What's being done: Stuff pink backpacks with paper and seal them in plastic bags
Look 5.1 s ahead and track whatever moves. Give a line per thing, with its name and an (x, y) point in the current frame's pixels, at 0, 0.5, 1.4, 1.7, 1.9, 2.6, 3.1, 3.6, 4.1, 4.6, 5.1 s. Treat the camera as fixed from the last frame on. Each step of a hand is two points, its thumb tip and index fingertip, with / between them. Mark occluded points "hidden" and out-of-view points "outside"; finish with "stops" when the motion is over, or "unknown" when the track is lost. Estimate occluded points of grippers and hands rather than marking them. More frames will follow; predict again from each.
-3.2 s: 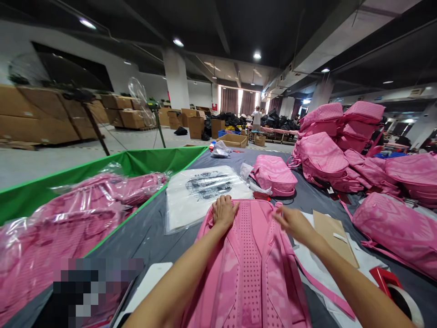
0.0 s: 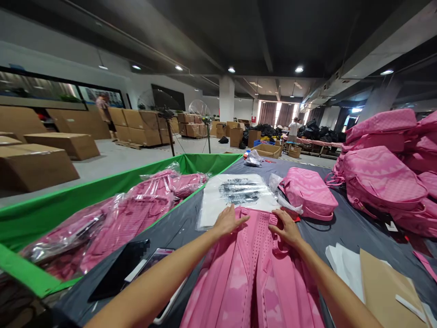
pink backpack: (254, 278) (260, 297) outside (263, 319) (267, 310) (264, 306) (264, 299) (262, 294) (268, 284) (267, 288) (254, 314)
left hand: (248, 220)/(240, 211) (252, 234)/(254, 216) (257, 237)/(257, 228) (283, 268)/(275, 243) (282, 267)/(277, 247) (280, 263)/(277, 245) (272, 245)/(272, 234) (281, 287)/(280, 294) (278, 327)/(280, 320) (268, 321)/(275, 284) outside/(264, 316)
right hand: (270, 225)/(270, 213) (278, 237)/(275, 226) (276, 239)/(278, 238) (276, 236)/(280, 233) (286, 234)/(283, 231) (289, 235)/(290, 227) (289, 239)/(288, 231) (264, 294)/(266, 285) (288, 271)/(280, 279) outside outside

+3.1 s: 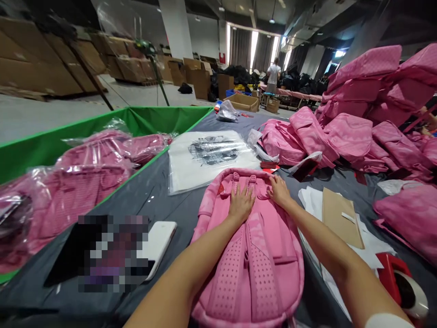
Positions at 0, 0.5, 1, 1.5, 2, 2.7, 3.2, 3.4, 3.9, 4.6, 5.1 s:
pink backpack: (249, 237) (246, 234) (251, 226) (250, 229) (241, 248) (247, 229) (242, 228) (243, 227) (248, 224) (244, 266) (244, 266)
clear plastic bag: hidden hidden hidden hidden hidden hidden (214, 158) (214, 158) (210, 159) (249, 212) (237, 230)
left hand: (254, 198)/(253, 189) (263, 230)/(262, 234) (261, 255)/(262, 249) (252, 252)/(258, 227) (245, 290)/(249, 250) (254, 218)/(250, 200) (249, 219)/(248, 197) (251, 220)/(249, 197) (251, 217)/(249, 200) (236, 241)/(230, 245) (225, 252)/(214, 274)
right hand: (270, 191)/(268, 184) (249, 235)/(250, 228) (269, 217)/(262, 222) (239, 300)/(236, 300) (236, 284)/(235, 280) (241, 173)/(242, 175) (234, 164)/(232, 157) (231, 167)/(229, 166) (253, 160)/(250, 164) (279, 253)/(280, 240) (241, 245)/(249, 248)

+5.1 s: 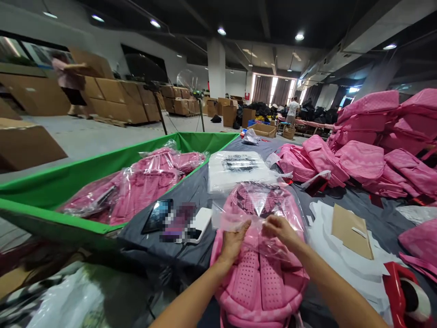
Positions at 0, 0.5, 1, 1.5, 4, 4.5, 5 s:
pink backpack: (261, 251) (261, 251) (261, 251) (261, 251) (266, 220) (267, 210) (267, 210)
clear plastic bag: (258, 210) (256, 211) (260, 220) (262, 188) (266, 223) (265, 229) (260, 227)
left hand: (251, 220)/(242, 235) (229, 222)/(230, 210) (212, 241)/(214, 242) (226, 186)/(223, 189) (234, 247)/(229, 241) (254, 288)/(251, 299) (291, 287)/(290, 278)
right hand: (261, 219)/(266, 225) (249, 222)/(249, 220) (315, 236)/(313, 235) (304, 189)/(309, 195) (304, 255)/(302, 263) (337, 320)/outside (310, 304)/(309, 277)

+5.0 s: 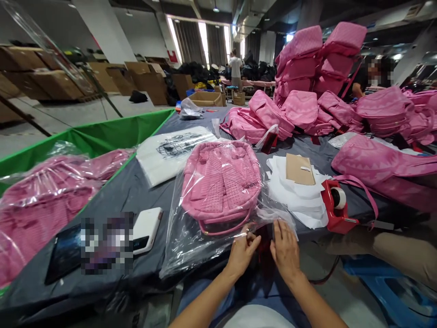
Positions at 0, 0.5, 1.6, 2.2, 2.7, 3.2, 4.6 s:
clear plastic bag: (218, 200) (218, 199) (220, 199) (223, 200) (230, 196) (227, 199) (225, 220)
left hand: (259, 236)/(258, 229) (255, 244)/(268, 244) (258, 259)/(271, 256) (262, 254)/(279, 255) unknown
right hand: (277, 239)/(272, 221) (276, 270)/(266, 264) (274, 262)/(273, 263) (282, 219)/(274, 209) (296, 201)/(290, 195) (297, 218)/(294, 213) (312, 250)/(309, 250)

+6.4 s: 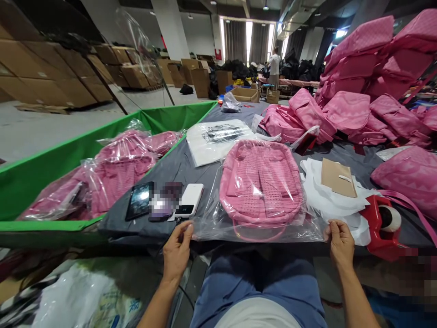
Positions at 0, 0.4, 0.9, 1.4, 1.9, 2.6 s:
left hand: (191, 227)/(191, 225) (254, 237)/(245, 225) (244, 218)/(243, 221) (249, 213)/(239, 222) (247, 215)/(241, 222) (246, 215)/(239, 225)
right hand: (331, 221)/(329, 223) (333, 221)/(333, 225) (339, 225)/(336, 228) (328, 217)/(327, 222) (432, 247)/(427, 256) (413, 250)/(420, 266)

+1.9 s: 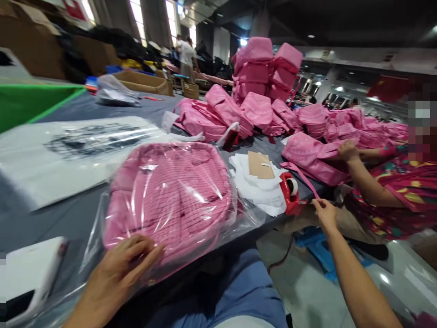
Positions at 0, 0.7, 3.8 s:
pink backpack: (169, 200) (172, 201) (182, 193)
clear plastic bag: (169, 208) (172, 209) (182, 203)
left hand: (162, 247)/(157, 260) (161, 248)/(152, 266) (130, 250)/(124, 258)
right hand: (312, 197)/(312, 202) (306, 203)/(310, 210) (288, 209)/(296, 220)

